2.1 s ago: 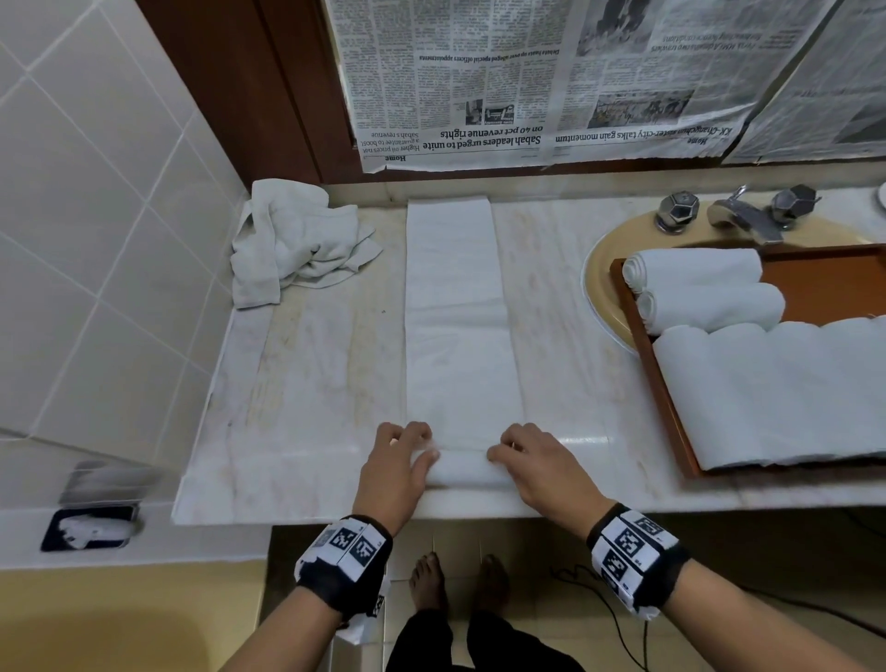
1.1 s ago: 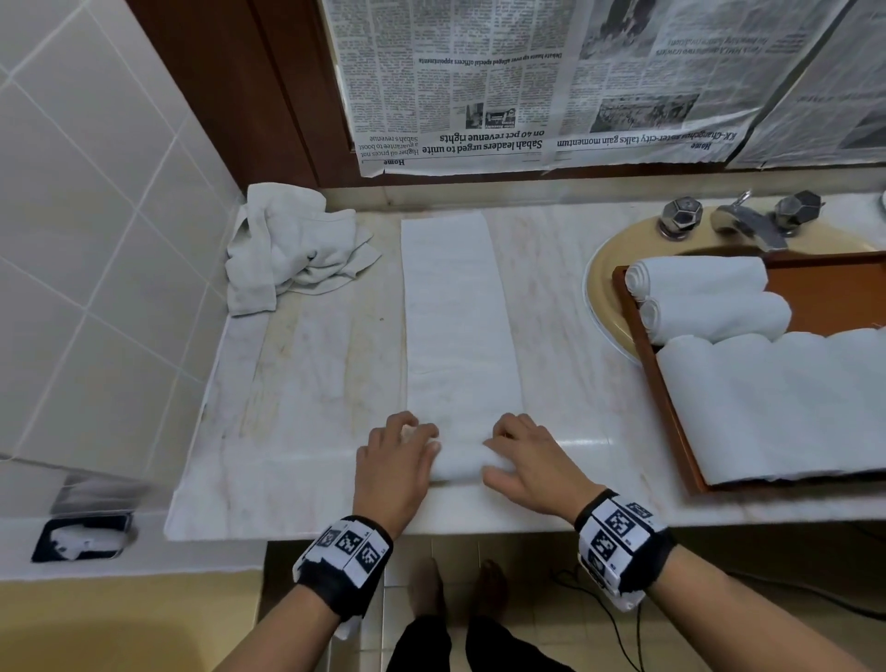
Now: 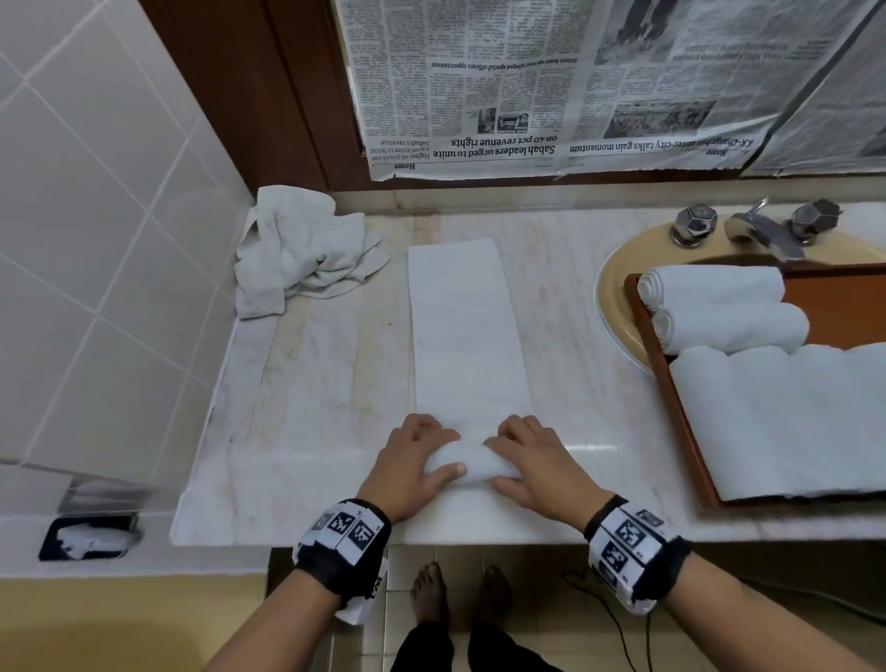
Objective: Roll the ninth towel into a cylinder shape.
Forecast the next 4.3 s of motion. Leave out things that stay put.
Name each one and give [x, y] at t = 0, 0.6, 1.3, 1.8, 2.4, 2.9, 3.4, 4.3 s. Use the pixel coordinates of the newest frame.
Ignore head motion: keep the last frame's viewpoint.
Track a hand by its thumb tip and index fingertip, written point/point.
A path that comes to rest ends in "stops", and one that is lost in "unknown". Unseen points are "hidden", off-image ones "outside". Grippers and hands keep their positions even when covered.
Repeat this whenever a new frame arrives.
white towel (ninth): [468, 367] [470, 380] [469, 394] [467, 407] [475, 423] [472, 431] [474, 437] [470, 443]
left hand: [463, 468]/[458, 435] [459, 466]/[456, 444] [472, 488]/[461, 444] [470, 488]/[458, 448] [468, 494]/[457, 447] [470, 501]/[454, 442] [471, 477]/[458, 430] [467, 434]/[458, 422]
right hand: [493, 480]/[488, 446] [478, 475]/[476, 450] [485, 472]/[479, 445] [483, 481]/[477, 447] [479, 487]/[478, 450] [474, 476]/[477, 451] [483, 453]/[480, 428] [491, 478]/[488, 433]

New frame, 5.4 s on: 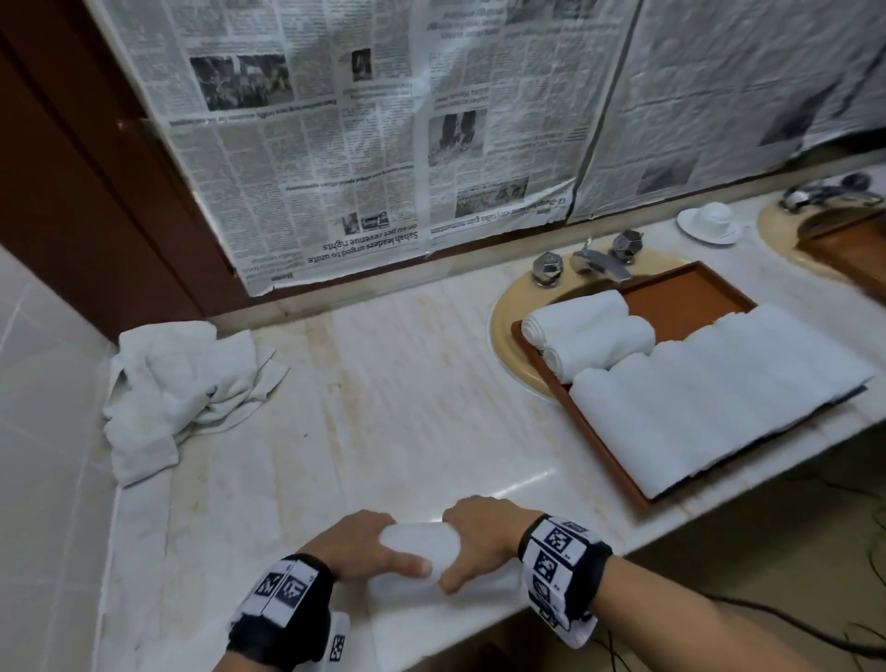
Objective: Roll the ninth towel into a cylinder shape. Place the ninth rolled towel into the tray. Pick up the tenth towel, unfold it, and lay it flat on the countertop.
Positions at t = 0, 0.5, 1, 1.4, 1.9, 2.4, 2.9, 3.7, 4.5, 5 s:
white towel (ninth): [421, 549] [536, 434] [664, 328] [658, 311] [624, 311] [626, 307] [647, 294] [659, 295] stops
off-white towel (tenth): [180, 388] [180, 388] [180, 388] [180, 388] [180, 388] [180, 388] [180, 388] [180, 388] [225, 392] [265, 431]
left hand: [430, 567]/[405, 546] [539, 415]/[535, 392] [682, 305]/[672, 283] [654, 312]/[639, 285] [622, 308]/[604, 284] [630, 304]/[610, 280] [641, 308]/[611, 283] [300, 437]/[267, 408] [168, 398]/[135, 383] [188, 434]/[185, 428]
right hand: [440, 593]/[449, 542] [562, 462]/[560, 416] [723, 333]/[698, 292] [703, 299]/[681, 278] [670, 301]/[643, 275] [670, 294]/[658, 262] [669, 302]/[657, 270] [386, 403]/[386, 357] [233, 353]/[223, 322] [267, 406]/[281, 396]

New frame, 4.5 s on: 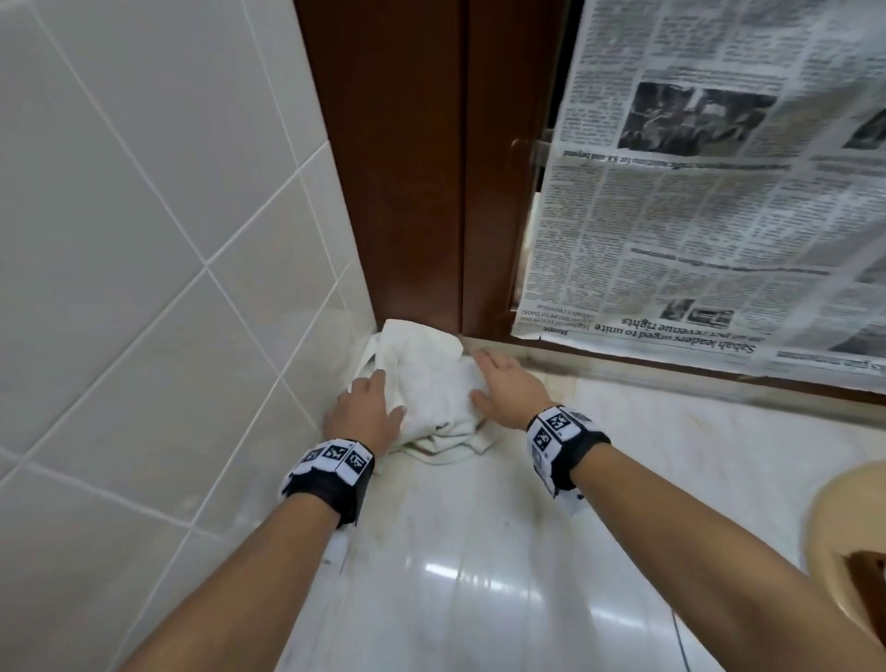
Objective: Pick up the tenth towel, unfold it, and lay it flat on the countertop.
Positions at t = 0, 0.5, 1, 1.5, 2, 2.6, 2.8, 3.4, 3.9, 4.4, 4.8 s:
off-white towel (tenth): [426, 391] [445, 450] [532, 649] outside outside outside outside outside outside outside outside
left hand: [401, 409]/[381, 378] [404, 458]/[404, 449] outside outside unknown
right hand: [473, 392]/[476, 351] [482, 468]/[502, 468] outside unknown

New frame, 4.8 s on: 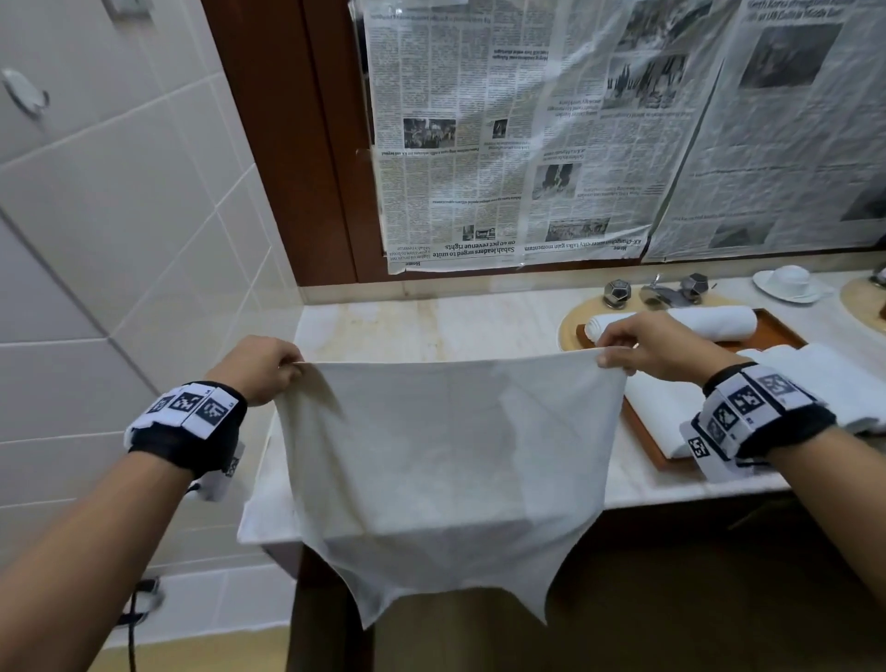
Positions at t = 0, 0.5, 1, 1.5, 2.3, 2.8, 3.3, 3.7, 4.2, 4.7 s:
off-white towel (tenth): [450, 471] [458, 403] [453, 390] [450, 399] [451, 409] [450, 404] [448, 407] [447, 412] [463, 396] [444, 366]
left hand: [292, 367]/[297, 371] [322, 288]/[326, 294] [347, 297]/[350, 297] [355, 316]/[350, 308] [399, 339]/[381, 325] [390, 334]/[378, 318] [376, 370]/[361, 356] [397, 384]/[384, 369] [469, 336]/[459, 327] [540, 312]/[525, 313]
right hand: [603, 362]/[609, 361] [566, 278]/[573, 280] [525, 282]/[528, 285] [512, 301]/[517, 298] [486, 331]/[502, 314] [492, 323]/[508, 308] [519, 365]/[529, 348] [502, 376]/[509, 361] [558, 376]/[570, 371] [557, 373]/[557, 372]

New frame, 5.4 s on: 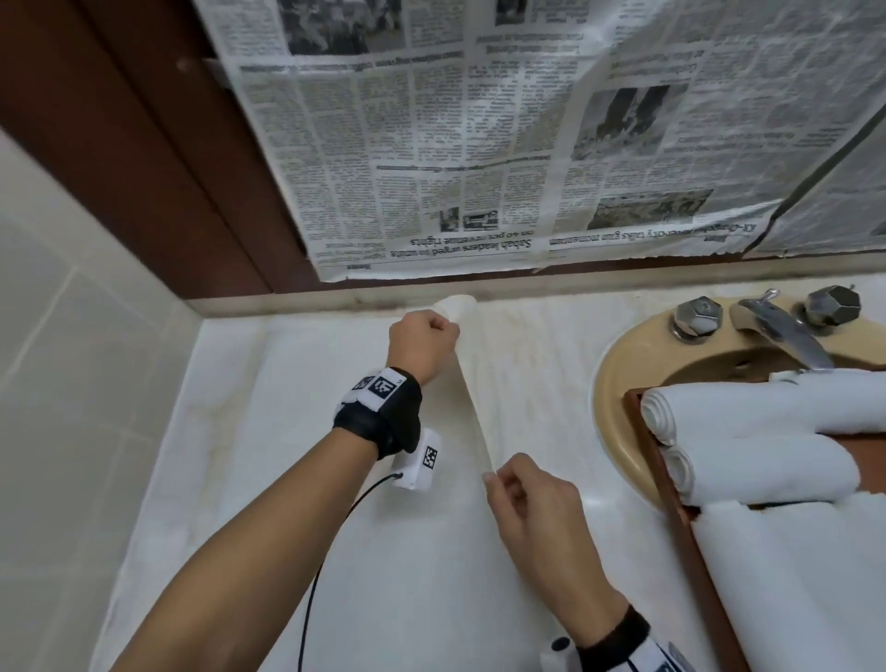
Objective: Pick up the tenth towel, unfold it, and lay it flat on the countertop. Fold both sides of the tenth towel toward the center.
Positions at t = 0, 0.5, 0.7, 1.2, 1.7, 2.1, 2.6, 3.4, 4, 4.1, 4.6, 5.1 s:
off-white towel (tenth): [381, 506] [313, 512] [325, 498] [320, 484] [317, 476] [324, 492] [411, 507] [430, 529] [407, 541] stops
left hand: [449, 325]/[453, 337] [246, 350]/[258, 337] [250, 372]/[256, 375] [252, 341]/[251, 330] [243, 328]/[248, 334] [256, 402]/[232, 391] [353, 470]/[340, 452] [370, 431]/[362, 433] [352, 434]/[347, 440] [352, 434]/[346, 442] [351, 441]/[343, 450] [319, 435]/[322, 446]
right hand: [486, 477]/[501, 503] [247, 495]/[262, 511] [243, 502]/[258, 511] [248, 488]/[262, 495] [282, 483]/[294, 496] [350, 455]/[364, 418] [461, 454]/[463, 409] [447, 540]/[460, 541] [436, 551]/[451, 563] [439, 555]/[444, 550] [429, 562]/[444, 582] [290, 620]/[299, 611]

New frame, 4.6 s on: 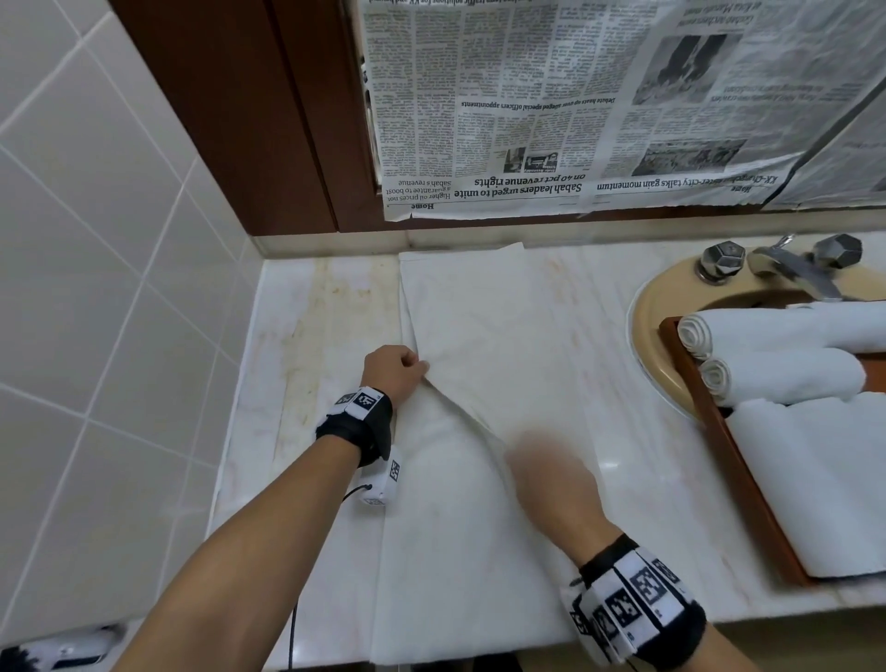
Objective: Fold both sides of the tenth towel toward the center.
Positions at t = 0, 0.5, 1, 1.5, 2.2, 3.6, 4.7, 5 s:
off-white towel (tenth): [475, 446] [474, 446] [467, 432] [473, 397] [480, 389] [476, 439] [478, 467] [489, 471]
left hand: [421, 360]/[412, 370] [391, 355]/[394, 366] [390, 334]/[390, 325] [404, 287]/[405, 283] [452, 311]/[441, 286] [432, 412]/[430, 377] [414, 505]/[402, 456] [438, 520]/[417, 471]
right hand: [511, 446]/[524, 463] [392, 495]/[396, 490] [463, 400]/[461, 394] [481, 331]/[485, 311] [481, 322]/[482, 296] [481, 426]/[476, 388] [517, 516]/[518, 464] [534, 489]/[533, 443]

